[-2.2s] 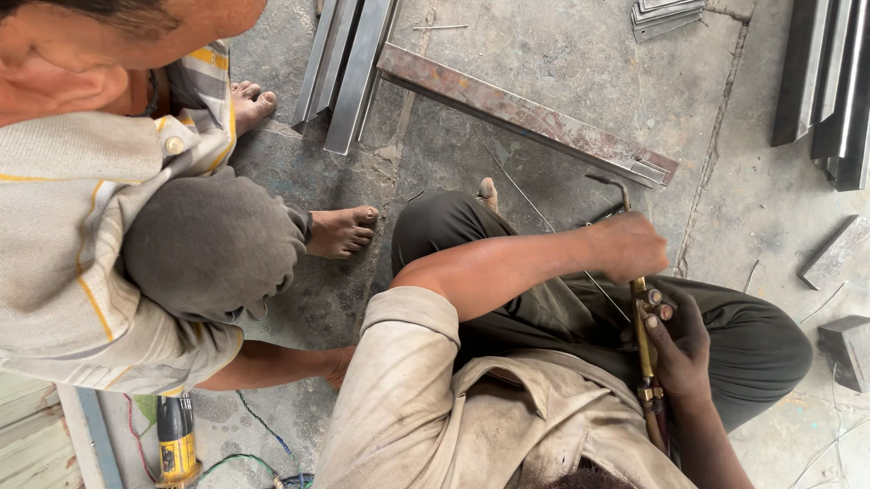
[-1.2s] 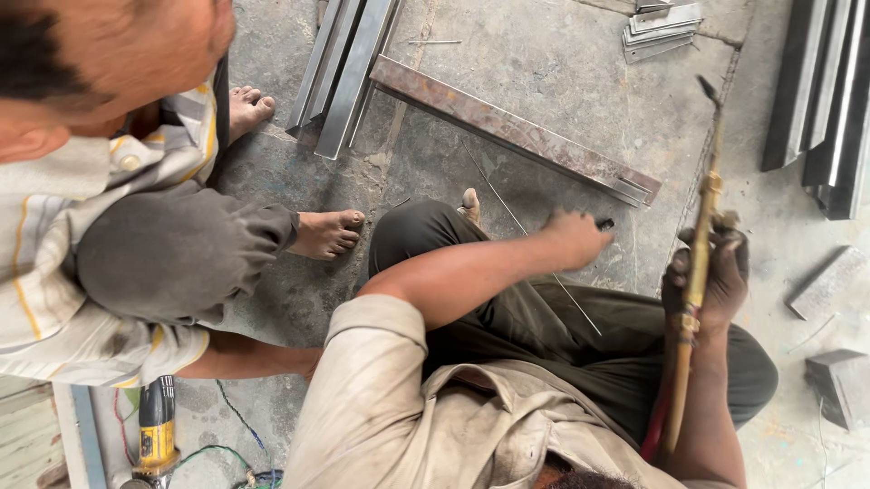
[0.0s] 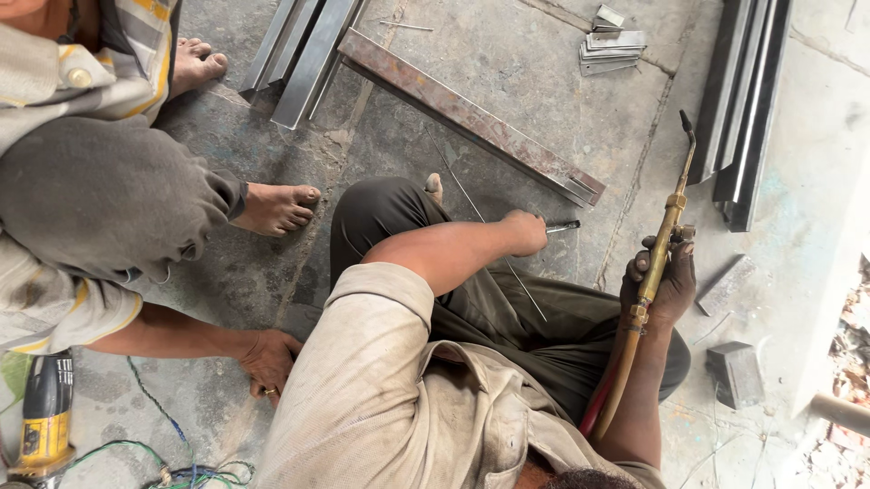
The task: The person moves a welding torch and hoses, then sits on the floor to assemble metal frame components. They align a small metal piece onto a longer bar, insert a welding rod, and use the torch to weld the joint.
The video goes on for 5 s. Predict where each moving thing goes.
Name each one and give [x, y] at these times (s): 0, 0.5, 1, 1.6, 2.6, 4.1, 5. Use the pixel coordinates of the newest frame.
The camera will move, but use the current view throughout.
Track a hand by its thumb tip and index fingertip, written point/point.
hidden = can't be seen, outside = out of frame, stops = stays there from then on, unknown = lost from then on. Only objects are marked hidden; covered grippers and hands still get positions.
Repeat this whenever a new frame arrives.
brass welding torch with hoses: [658, 258] [665, 289] [644, 270] [632, 278] [631, 276] [626, 283] [646, 281]
metal spark lighter: [560, 227] [608, 234] [623, 199] [622, 206] [625, 194] [611, 205] [616, 227]
left hand: [523, 245]/[529, 240] [576, 264]/[584, 261] [619, 259]/[626, 231] [619, 258]/[626, 235] [632, 241]/[630, 221] [596, 248]/[600, 245] [600, 265]/[598, 265]
right hand: [693, 247]/[675, 235] [694, 275]/[675, 272] [661, 253]/[654, 261] [643, 261]/[642, 265] [644, 255]/[641, 256] [635, 263]/[637, 262] [659, 265]/[654, 269]

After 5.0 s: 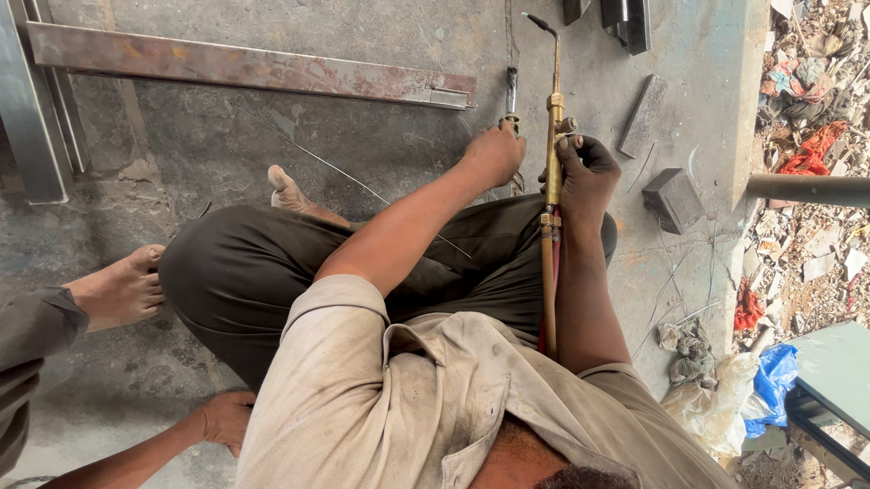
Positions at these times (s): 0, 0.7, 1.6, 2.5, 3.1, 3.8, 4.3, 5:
brass welding torch with hoses: [553, 160] [542, 168] [544, 165] [545, 162] [536, 169] [532, 174] [531, 177] [544, 168]
metal spark lighter: [511, 99] [505, 110] [502, 83] [499, 73] [498, 73] [495, 79] [493, 81] [499, 86]
left hand: [511, 149]/[509, 149] [509, 161]/[512, 148] [496, 144]/[510, 120] [501, 130]/[508, 115] [497, 129]/[504, 119] [495, 138]/[502, 128] [496, 136]/[499, 131] [498, 148]/[501, 138]
right hand: [560, 139]/[558, 142] [546, 147]/[551, 153] [555, 137]/[554, 149] [552, 141]/[549, 148] [543, 151]/[544, 144] [540, 156]/[545, 148] [538, 159]/[544, 153] [550, 149]/[549, 149]

